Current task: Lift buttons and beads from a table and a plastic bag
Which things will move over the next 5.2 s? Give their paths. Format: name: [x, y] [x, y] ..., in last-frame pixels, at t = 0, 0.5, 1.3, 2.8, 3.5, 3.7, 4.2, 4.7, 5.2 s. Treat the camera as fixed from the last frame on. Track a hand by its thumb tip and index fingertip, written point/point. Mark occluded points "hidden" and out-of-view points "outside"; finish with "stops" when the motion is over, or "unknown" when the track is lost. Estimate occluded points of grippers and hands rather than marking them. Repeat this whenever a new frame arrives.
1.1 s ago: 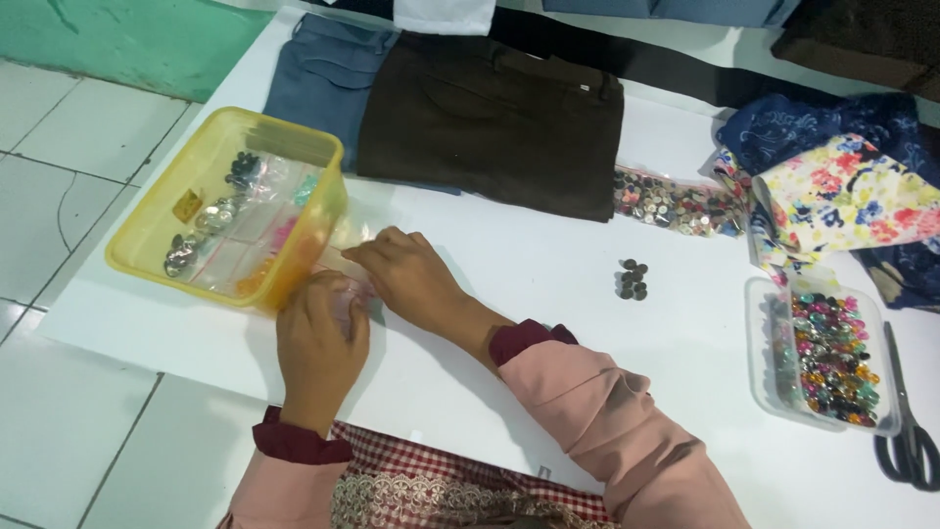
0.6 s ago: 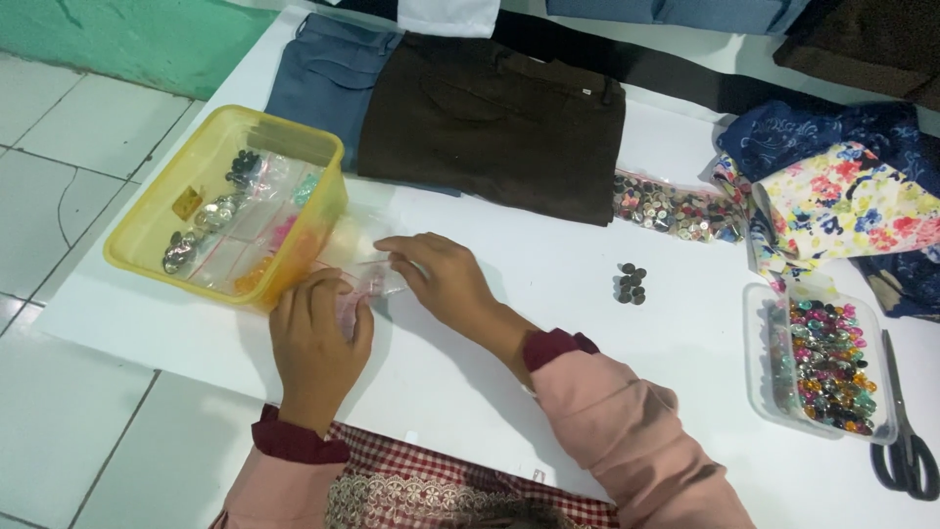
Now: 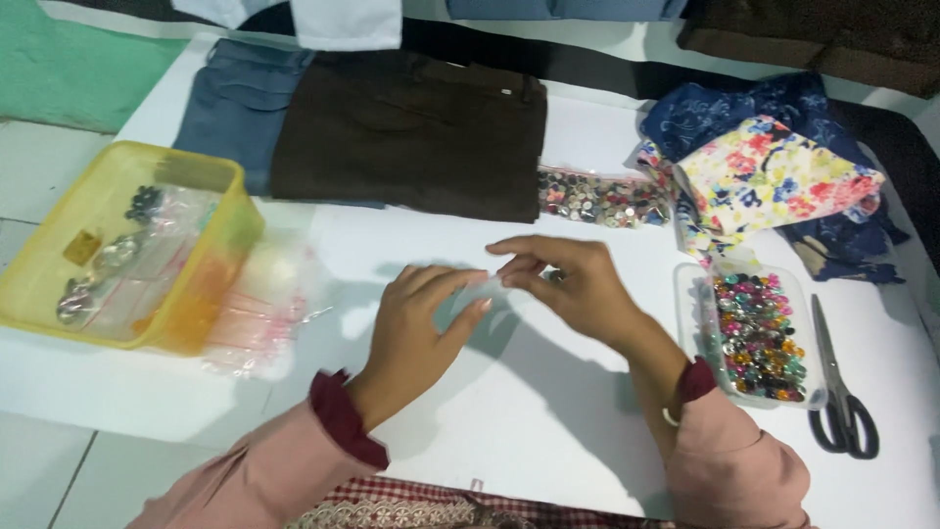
small clear zip bag: [489, 287] [544, 230] [532, 252] [529, 243] stops
dark round buttons: [556, 262] [556, 262] hidden [547, 223] hidden hidden hidden hidden hidden
dark round buttons: hidden hidden hidden [557, 273] [557, 273] [557, 273] [557, 271] [558, 254] [561, 231]
left hand: [483, 301]/[489, 273] [536, 231]/[539, 230] [551, 268]/[552, 219] [561, 254]/[532, 210] stops
right hand: [502, 282]/[488, 252] [570, 223]/[570, 209] [556, 250]/[544, 241] [544, 219]/[546, 205] [576, 227]/[568, 214] [574, 264]/[559, 256] [565, 271]/[553, 256] [585, 217]/[577, 206] [560, 224]/[550, 210]

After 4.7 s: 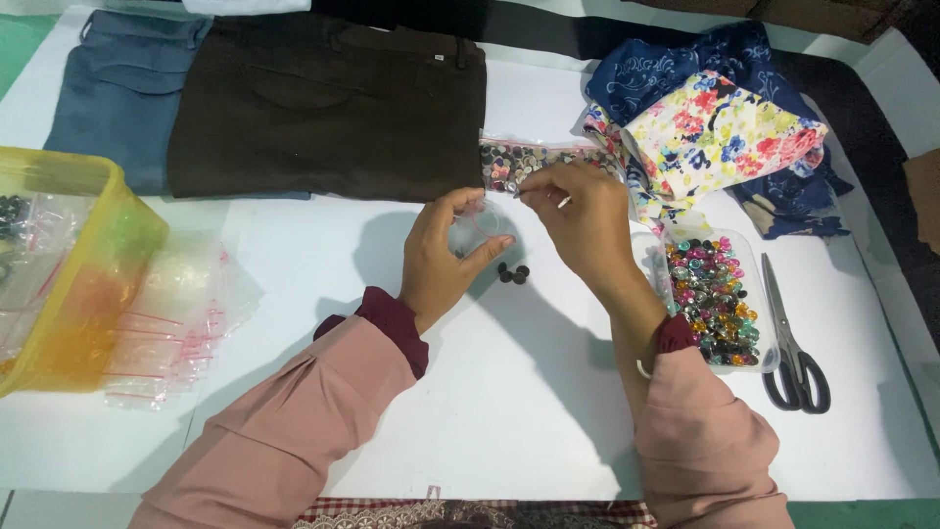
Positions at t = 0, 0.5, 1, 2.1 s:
dark round buttons: [505, 241] [501, 218] hidden hidden
dark round buttons: [521, 275] [521, 275] [521, 275] [534, 212]
right hand: [533, 196]/[524, 185] [506, 207]/[493, 193] [532, 253]/[523, 249] [526, 216]/[539, 205]

